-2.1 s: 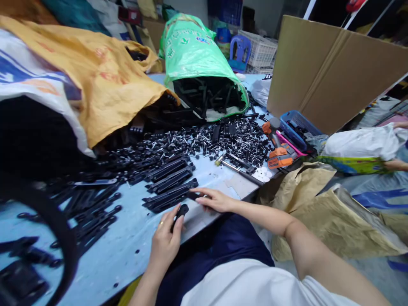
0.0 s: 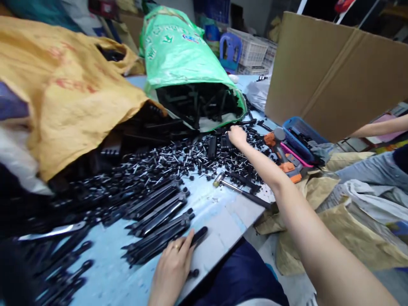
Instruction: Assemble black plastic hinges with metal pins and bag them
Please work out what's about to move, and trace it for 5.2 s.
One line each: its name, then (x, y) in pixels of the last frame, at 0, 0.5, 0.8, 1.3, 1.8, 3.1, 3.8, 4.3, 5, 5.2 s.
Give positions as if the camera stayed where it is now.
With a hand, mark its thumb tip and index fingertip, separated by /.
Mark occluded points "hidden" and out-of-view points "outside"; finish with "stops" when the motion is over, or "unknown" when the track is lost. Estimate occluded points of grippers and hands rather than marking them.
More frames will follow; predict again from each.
black plastic hinge bar: (193, 241) (196, 241) (197, 242) (200, 243) (173, 273) (179, 263) (199, 245) stops
short black plastic link: (193, 274) hidden hidden hidden (184, 254) (201, 248) (192, 265) stops
forked black plastic hinge arm: hidden hidden hidden hidden (207, 221) (219, 242) (228, 238) stops
right hand: (230, 133)/(231, 132) (246, 117)/(245, 116) (243, 118)/(241, 120) (241, 128)/(236, 122) (199, 221)/(198, 233) (220, 241)/(224, 229) (222, 171)/(221, 169) (219, 186)/(215, 186) (218, 230)/(219, 232) (217, 231)/(219, 233)

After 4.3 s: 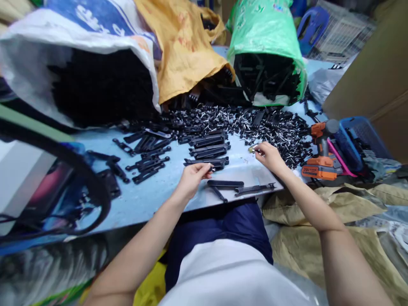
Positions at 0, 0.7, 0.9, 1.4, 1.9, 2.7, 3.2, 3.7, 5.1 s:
black plastic hinge bar: (226, 184) (224, 185) (225, 184) (226, 185) (227, 186) (230, 246) (204, 180) (191, 187) (191, 187)
forked black plastic hinge arm: (254, 189) (254, 189) (254, 189) (254, 189) (253, 187) (246, 253) (205, 173) (192, 178) (192, 178)
left hand: (215, 164)/(215, 167) (210, 176)/(209, 180) (211, 180)/(210, 178) (219, 184)/(218, 177) (241, 195)/(237, 183) (207, 248)/(229, 230) (215, 180)/(220, 169) (171, 148)/(170, 136) (218, 189)/(222, 177)
right hand: (255, 153)/(252, 152) (243, 183)/(242, 186) (242, 183)/(242, 186) (242, 183)/(242, 186) (243, 196)/(238, 186) (227, 222)/(211, 202) (206, 144)/(210, 134) (189, 91)/(200, 88) (225, 185)/(217, 172)

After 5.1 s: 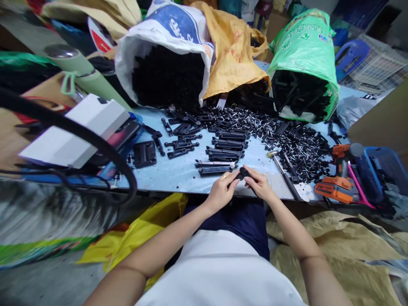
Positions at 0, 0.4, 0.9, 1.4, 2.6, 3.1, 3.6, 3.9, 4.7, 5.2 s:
black plastic hinge bar: (250, 178) (251, 178) (251, 179) (247, 177) (227, 180) (228, 184) (229, 184) (222, 184) (220, 186) (240, 183)
forked black plastic hinge arm: hidden hidden hidden hidden (260, 173) (253, 191) (252, 191) (244, 196) (247, 193) (256, 194)
left hand: (238, 180)/(242, 171) (239, 183)/(244, 174) (241, 180)/(247, 171) (239, 177)/(245, 170) (221, 179)/(226, 177) (223, 185)/(228, 182) (233, 187)/(234, 183) (236, 184)/(237, 181) (243, 195)/(240, 185) (265, 148)/(266, 148)
right hand: (245, 179)/(239, 166) (247, 184)/(241, 168) (245, 184)/(242, 167) (242, 183)/(243, 166) (270, 176)/(267, 174) (252, 191)/(262, 176) (258, 201)/(258, 194) (248, 201)/(252, 197) (251, 194)/(254, 189) (271, 183)/(270, 180)

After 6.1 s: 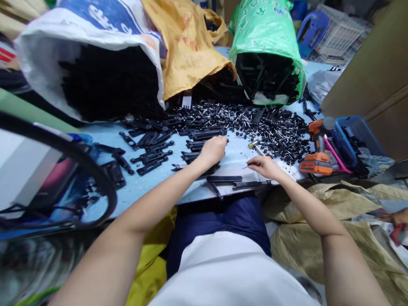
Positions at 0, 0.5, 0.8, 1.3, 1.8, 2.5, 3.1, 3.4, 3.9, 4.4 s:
black plastic hinge bar: (224, 178) (223, 178) (225, 178) (227, 178) (232, 178) (208, 199) (208, 192) (211, 177) stops
forked black plastic hinge arm: (251, 184) (251, 184) (251, 184) (251, 184) (246, 182) (225, 197) (233, 183) (231, 169) (235, 173) (235, 173)
short black plastic link: (215, 189) (215, 189) (215, 189) (215, 189) (214, 194) (212, 201) (214, 197) hidden hidden hidden
left hand: (222, 143)/(224, 144) (197, 178)/(203, 179) (199, 178)/(204, 179) (218, 185)/(217, 178) (232, 185)/(230, 178) (204, 190)/(198, 201) (202, 180)/(195, 190) (209, 173)/(205, 178) (209, 181)/(216, 175) (210, 180)/(213, 174)
right hand: (250, 164)/(245, 163) (240, 179)/(238, 182) (238, 179)/(237, 177) (230, 184)/(227, 169) (243, 187)/(252, 179) (217, 200)/(230, 200) (213, 196)/(210, 184) (224, 180)/(222, 166) (263, 161)/(263, 172) (269, 166)/(270, 174)

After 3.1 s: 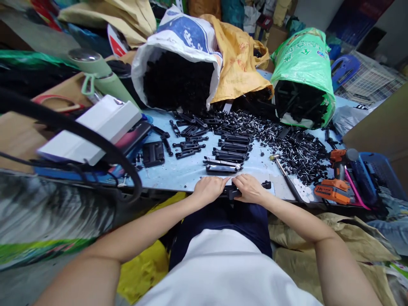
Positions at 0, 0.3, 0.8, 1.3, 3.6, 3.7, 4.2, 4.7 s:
orange cordless drill: (338, 176) (338, 176) (338, 176) (338, 176) (276, 121) (262, 117) (249, 111) (246, 121)
small yellow-tipped hammer: (286, 178) (286, 178) (280, 168) (287, 171) (289, 179) stops
black plastic hinge bar: (226, 190) (231, 177) (233, 179) (232, 179) hidden hidden hidden hidden
forked black plastic hinge arm: (251, 188) (252, 175) (254, 179) (254, 179) hidden hidden hidden hidden
left hand: (228, 177)/(217, 185) (234, 173)/(226, 177) (231, 181)/(237, 177) (231, 180)/(234, 175) (258, 151)/(250, 141) (258, 151)/(250, 141) (258, 151)/(249, 140) (254, 163)/(245, 150)
right hand: (232, 195)/(231, 183) (243, 183)/(244, 170) (285, 174)/(281, 185) (289, 180)/(286, 188) (259, 130)/(259, 129) (250, 126)/(252, 126) (239, 126)/(241, 125) (238, 137)/(238, 136)

